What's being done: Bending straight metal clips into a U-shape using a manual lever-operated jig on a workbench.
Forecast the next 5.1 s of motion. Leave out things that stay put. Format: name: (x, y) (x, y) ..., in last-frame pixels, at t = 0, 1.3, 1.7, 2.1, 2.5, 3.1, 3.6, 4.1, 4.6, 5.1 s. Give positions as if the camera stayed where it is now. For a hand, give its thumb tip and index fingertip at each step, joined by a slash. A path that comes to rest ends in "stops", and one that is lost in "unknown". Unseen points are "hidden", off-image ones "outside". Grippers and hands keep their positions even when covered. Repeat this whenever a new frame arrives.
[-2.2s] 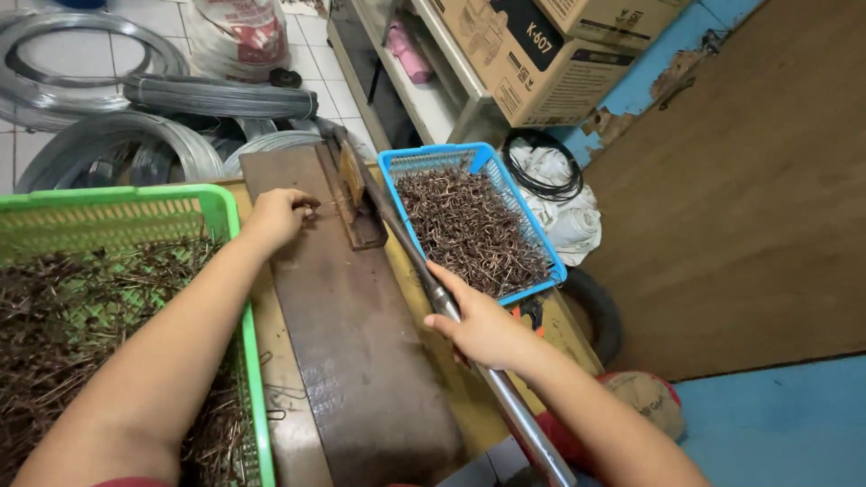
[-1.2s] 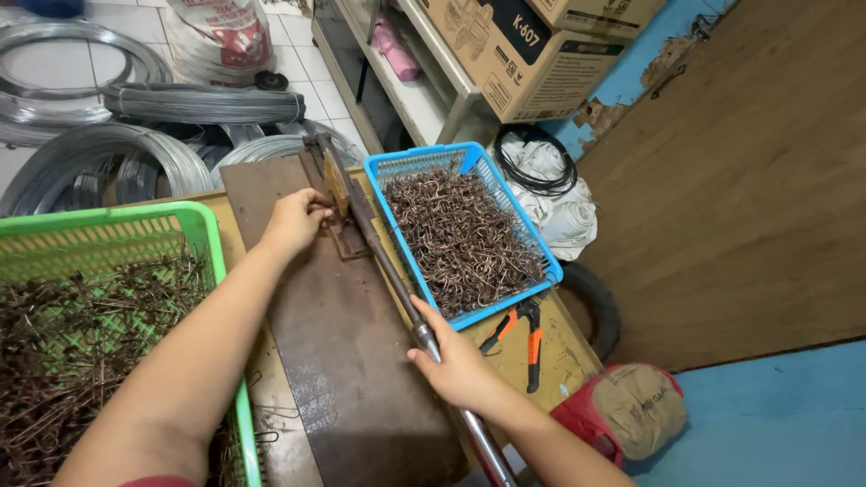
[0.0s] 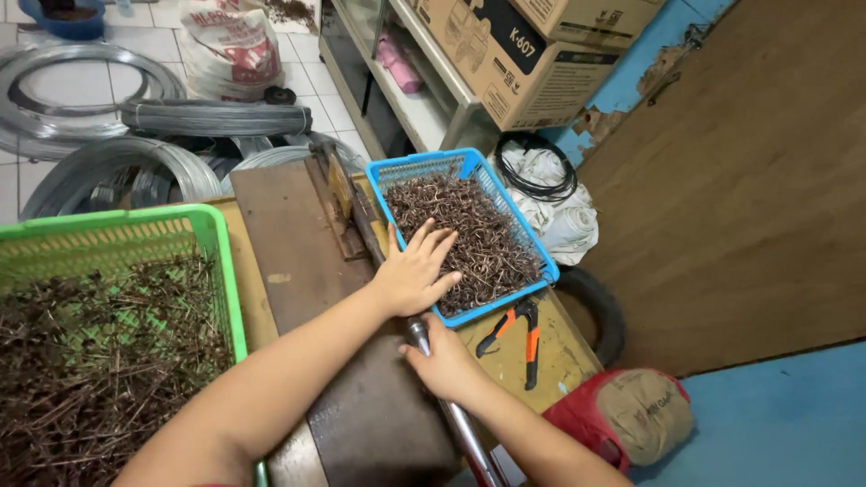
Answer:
steel lever of the bending jig: (403, 300) (403, 317) (404, 312) (405, 312) (404, 313) (413, 290) (412, 301) (403, 309) (406, 312) (408, 317)
small bunch of copper-coloured clips: (340, 226) (340, 226) (340, 226) (340, 226) (334, 220) (327, 231) (336, 246) (280, 259) (294, 245) hidden
left hand: (461, 273)/(456, 231) (464, 290)/(462, 245) (467, 288)/(460, 238) (318, 205)/(292, 188) (328, 209)/(330, 211) (328, 222)/(326, 219) (336, 240)/(335, 235) (267, 248)/(252, 252) (310, 198)/(296, 188) (195, 259)/(150, 224)
right hand: (403, 347)/(414, 323) (422, 361)/(414, 350) (419, 354)/(412, 347) (405, 356)/(414, 318) (400, 359)/(413, 324) (409, 338)/(433, 276) (407, 346)/(426, 288) (403, 350)/(415, 309) (406, 352)/(417, 313) (409, 350)/(413, 301)

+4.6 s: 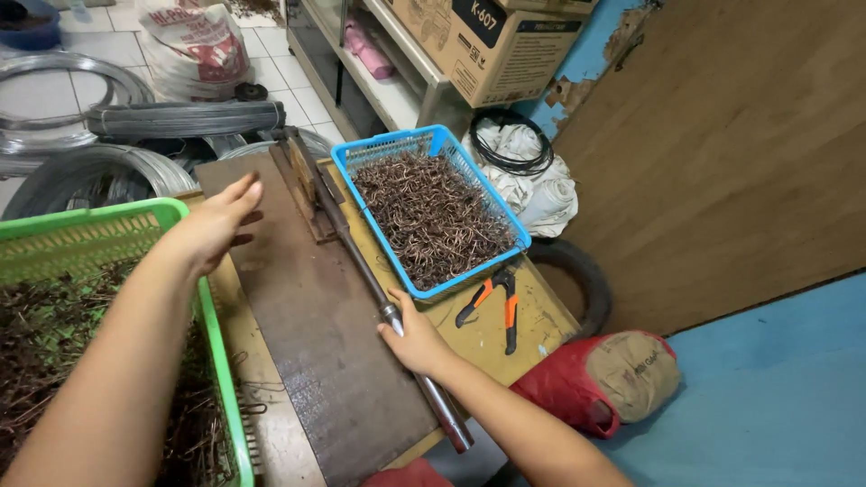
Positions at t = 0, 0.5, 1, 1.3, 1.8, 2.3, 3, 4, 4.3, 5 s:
small bunch of copper-coloured clips: hidden hidden hidden hidden hidden (129, 296) (133, 301) (120, 309) (110, 300) (222, 259)
left hand: (261, 181)/(250, 174) (145, 248)/(99, 218) (197, 332)/(158, 312) (183, 348)/(165, 354) (188, 342)/(173, 339) (154, 312)/(142, 322) (128, 310)/(130, 286) (141, 318)/(121, 292) (85, 288)/(96, 281) (226, 249)/(225, 244)
right hand: (378, 328)/(388, 290) (380, 325)/(382, 278) (380, 327)/(377, 282) (380, 327)/(378, 282) (384, 327)/(379, 280) (384, 330)/(382, 279) (379, 333)/(378, 283) (380, 334)/(380, 281) (380, 333)/(379, 281) (381, 324)/(374, 269)

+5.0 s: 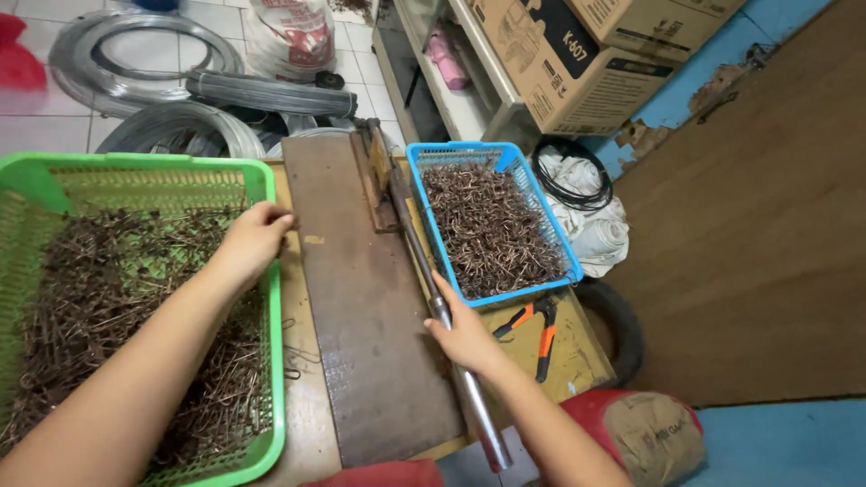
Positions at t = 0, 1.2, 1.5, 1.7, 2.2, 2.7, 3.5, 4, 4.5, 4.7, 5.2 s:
steel lever of the bending jig: (430, 281) (435, 265) (434, 265) (429, 271) (431, 272) (427, 272) (427, 279) (422, 278) (422, 284) (423, 283) (422, 290)
small bunch of copper-coloured clips: (290, 226) (350, 192) (367, 196) (366, 193) (366, 196) (369, 195) stops
left hand: (295, 218)/(294, 213) (355, 185)/(352, 187) (372, 188)/(371, 185) (366, 187)/(358, 174) (365, 188)/(362, 191) (365, 188)/(361, 189) (482, 257)/(485, 215) (479, 262)/(483, 220) (477, 263)/(482, 222) (475, 265)/(482, 220) (398, 198)/(388, 177)
right hand: (427, 320)/(430, 266) (436, 302)/(437, 257) (432, 306)/(434, 255) (427, 315)/(431, 264) (425, 306)/(430, 257) (420, 314)/(427, 263) (408, 317)/(427, 295) (420, 319)/(425, 307) (422, 321)/(426, 313) (425, 322)/(427, 312) (425, 328)/(430, 320)

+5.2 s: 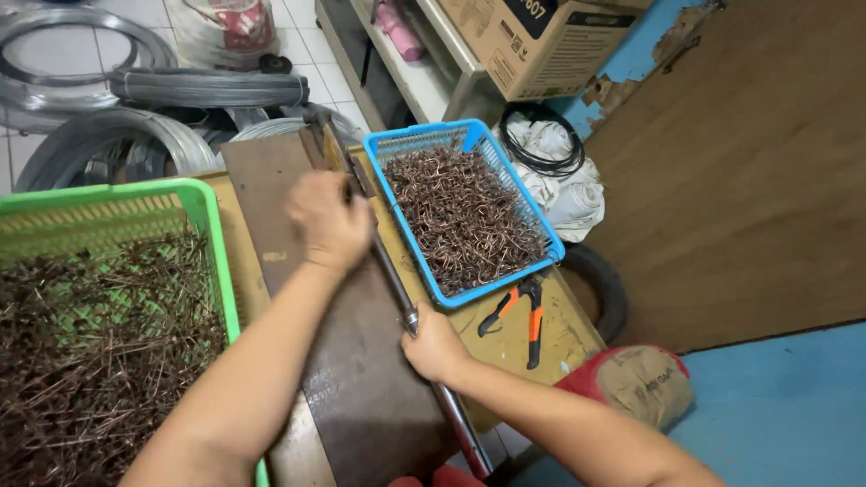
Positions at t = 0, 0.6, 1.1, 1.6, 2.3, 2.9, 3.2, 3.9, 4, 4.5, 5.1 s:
steel lever of the bending jig: (401, 295) (401, 297) (416, 277) (404, 297) stops
small bunch of copper-coloured clips: (335, 199) (332, 198) (332, 219) (271, 236) hidden hidden hidden hidden hidden hidden hidden
left hand: (361, 199)/(345, 178) (326, 191)/(321, 190) (326, 212)/(325, 213) (288, 234)/(260, 251) (192, 254)/(156, 230) (211, 336)/(175, 305) (185, 342)/(198, 317) (151, 344)/(143, 260) (156, 343)/(142, 253) (186, 306)/(183, 296) (195, 349)/(168, 313)
right hand: (410, 335)/(413, 325) (390, 336)/(409, 292) (399, 319)/(419, 268) (401, 326)/(413, 290) (403, 324)/(414, 290) (409, 329)/(406, 277) stops

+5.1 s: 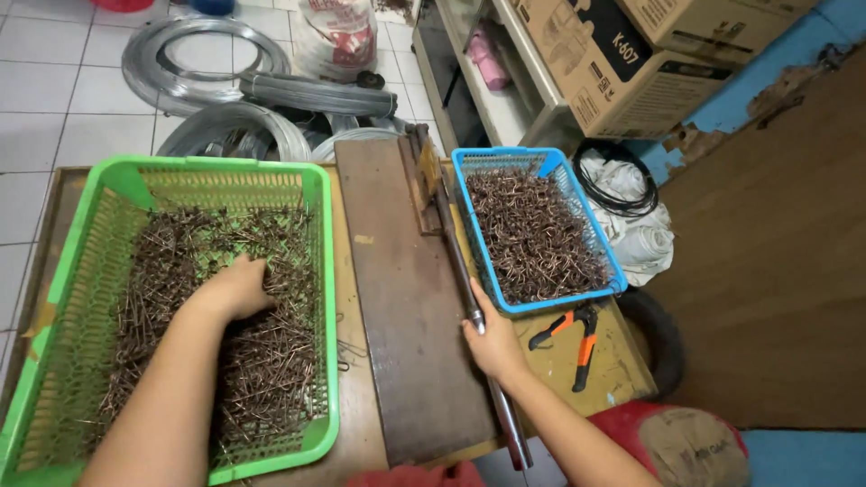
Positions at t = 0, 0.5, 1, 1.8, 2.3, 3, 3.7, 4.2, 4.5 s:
small bunch of copper-coloured clips: hidden hidden hidden (252, 240) (259, 251) (263, 246) (258, 265) (250, 249) (248, 245)
left hand: (281, 306)/(264, 273) (278, 299)/(268, 287) (277, 294)/(264, 252) (237, 241)/(250, 209) (257, 254)/(266, 211) (269, 258)/(262, 213) (263, 282)/(267, 257) (251, 250)/(249, 241) (260, 243)/(257, 237)

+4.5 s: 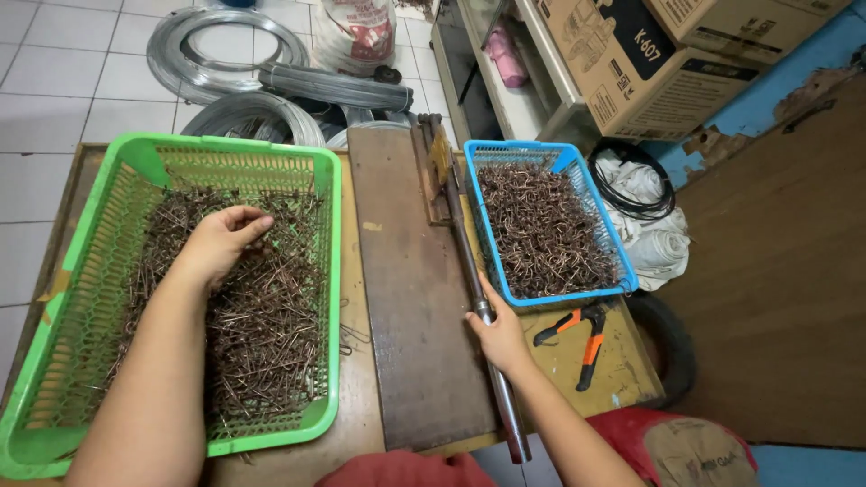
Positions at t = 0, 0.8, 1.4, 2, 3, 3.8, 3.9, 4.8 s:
steel lever of the bending jig: (475, 287) (474, 287) (478, 275) (478, 254) (473, 268) stops
small bunch of copper-coloured clips: (260, 222) (257, 216) (386, 184) (418, 182) (418, 186) (419, 185) (420, 185) (430, 183)
left hand: (271, 220)/(269, 214) (260, 216)/(256, 210) (389, 179)/(389, 179) (420, 176)/(418, 176) (418, 177)/(414, 182) (418, 177)/(417, 184) (419, 177)/(414, 183) (534, 227)/(531, 176)
right hand: (469, 316)/(480, 271) (469, 316)/(481, 272) (473, 312)/(484, 263) (476, 300)/(482, 250) (469, 311)/(475, 262) stops

